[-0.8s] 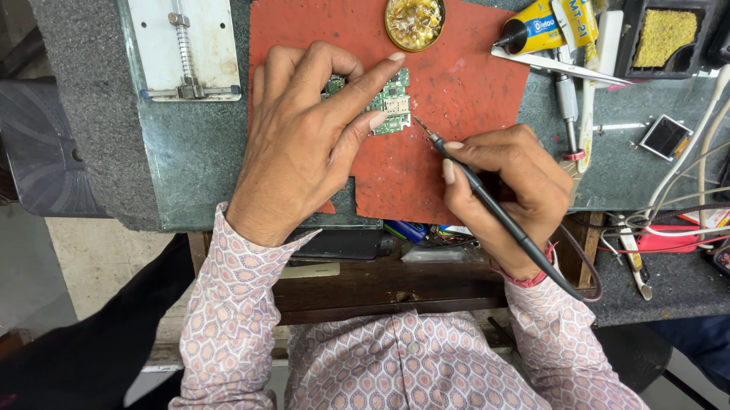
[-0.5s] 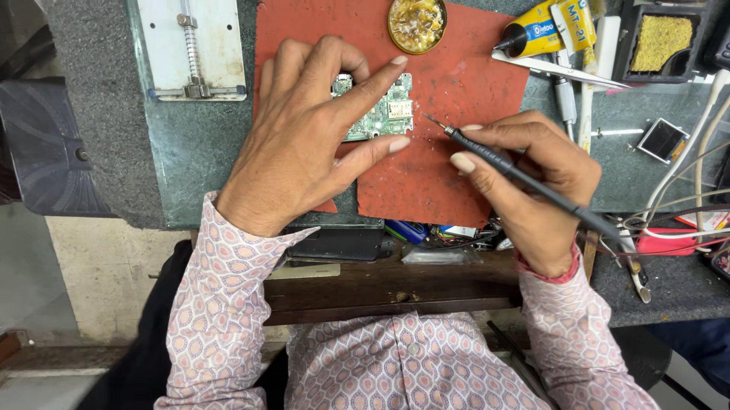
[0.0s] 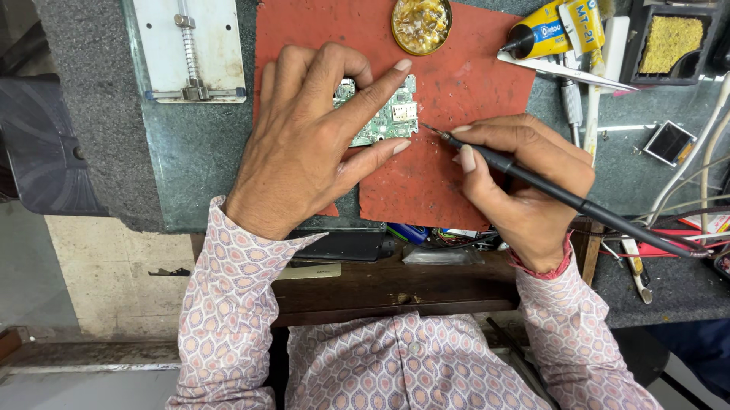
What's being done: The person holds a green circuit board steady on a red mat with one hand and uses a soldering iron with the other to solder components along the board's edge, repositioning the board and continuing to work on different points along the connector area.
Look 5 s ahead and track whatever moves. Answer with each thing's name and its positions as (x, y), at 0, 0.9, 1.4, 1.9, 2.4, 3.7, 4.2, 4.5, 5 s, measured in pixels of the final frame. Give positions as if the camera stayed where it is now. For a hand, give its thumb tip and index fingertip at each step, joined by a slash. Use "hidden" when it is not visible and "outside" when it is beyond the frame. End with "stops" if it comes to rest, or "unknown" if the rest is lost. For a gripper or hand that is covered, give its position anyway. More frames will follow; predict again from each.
black soldering iron: (538, 183) (532, 187) (531, 187) (529, 186) (522, 197) (473, 225) stops
left hand: (398, 152)/(403, 71) (396, 148)/(404, 72) (389, 145)/(401, 71) (388, 145)/(402, 70) (380, 147)/(394, 71) stops
right hand: (470, 151)/(473, 132) (460, 149)/(462, 131) (464, 152)/(463, 134) (460, 150)/(461, 135) (453, 157)/(455, 145) (431, 170)/(434, 154) (431, 168)/(435, 153) (431, 168)/(435, 153) (434, 171)/(434, 161)

